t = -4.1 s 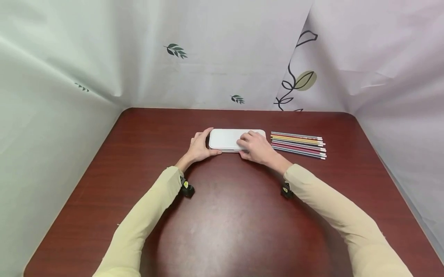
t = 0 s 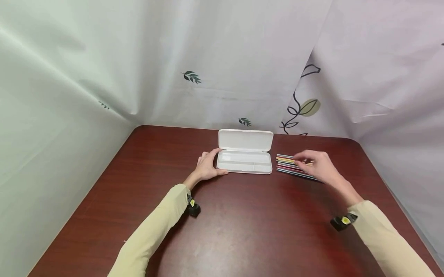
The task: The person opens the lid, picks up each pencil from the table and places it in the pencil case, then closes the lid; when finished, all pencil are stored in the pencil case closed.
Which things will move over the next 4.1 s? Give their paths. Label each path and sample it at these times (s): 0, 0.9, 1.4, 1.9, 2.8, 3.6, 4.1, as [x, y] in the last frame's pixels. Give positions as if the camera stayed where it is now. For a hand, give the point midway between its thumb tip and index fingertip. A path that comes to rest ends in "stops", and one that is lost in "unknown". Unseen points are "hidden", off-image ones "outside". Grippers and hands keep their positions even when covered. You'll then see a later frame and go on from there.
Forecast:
dark blue pencil: [302, 176] [302, 176] [303, 177] [303, 178] [270, 160] [245, 158] [243, 160]
right hand: [294, 162] [313, 182] [312, 181] [312, 182] [280, 164] [253, 160] [250, 161]

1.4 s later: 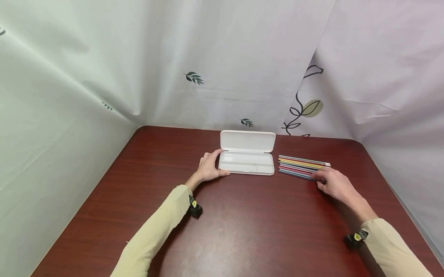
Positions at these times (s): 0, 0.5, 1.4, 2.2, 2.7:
dark blue pencil: [305, 178] [305, 179] [272, 161] [247, 159] [245, 161]
right hand: [315, 182] [315, 183] [283, 165] [255, 160] [252, 161]

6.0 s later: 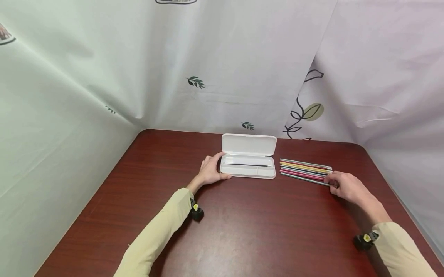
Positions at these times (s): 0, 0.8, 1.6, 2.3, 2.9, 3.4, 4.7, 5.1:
pale green striped pencil: [307, 180] [305, 176] [267, 163] [250, 160] [248, 164] stops
right hand: [329, 188] [326, 184] [285, 167] [269, 164] [265, 165] [274, 164] [324, 183] [323, 182]

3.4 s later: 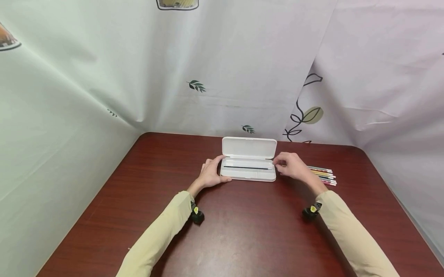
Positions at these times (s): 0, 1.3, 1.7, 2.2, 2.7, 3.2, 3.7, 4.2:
red striped pencil: hidden [306, 178] [306, 178] [306, 179] [305, 176] [292, 171] [272, 165] [255, 163]
right hand: [274, 166] [324, 185] [323, 185] [323, 185] [321, 184] [308, 177] [288, 169] [271, 166]

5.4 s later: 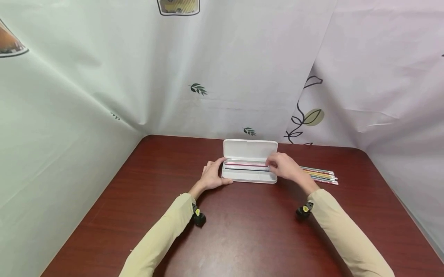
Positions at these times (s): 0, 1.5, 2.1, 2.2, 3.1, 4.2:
red striped pencil: [308, 178] [308, 178] [308, 179] [308, 179] [307, 178] [279, 169]
right hand: [268, 168] [327, 185] [328, 185] [328, 185] [326, 186] [298, 174]

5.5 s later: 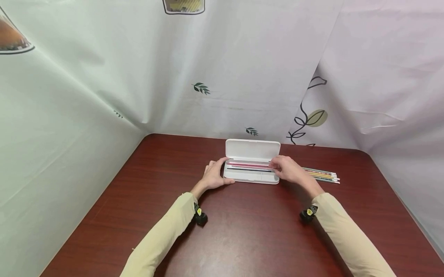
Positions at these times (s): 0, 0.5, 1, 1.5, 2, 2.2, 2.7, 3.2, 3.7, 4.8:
dark green striped pencil: [319, 178] [319, 178] [319, 178] [319, 178] [319, 178] [319, 178] [311, 178] [311, 178] [309, 178] [292, 171]
right hand: [272, 170] [268, 171] [268, 170] [301, 173] [326, 182] [329, 184] [330, 184] [329, 185] [329, 186] [309, 175]

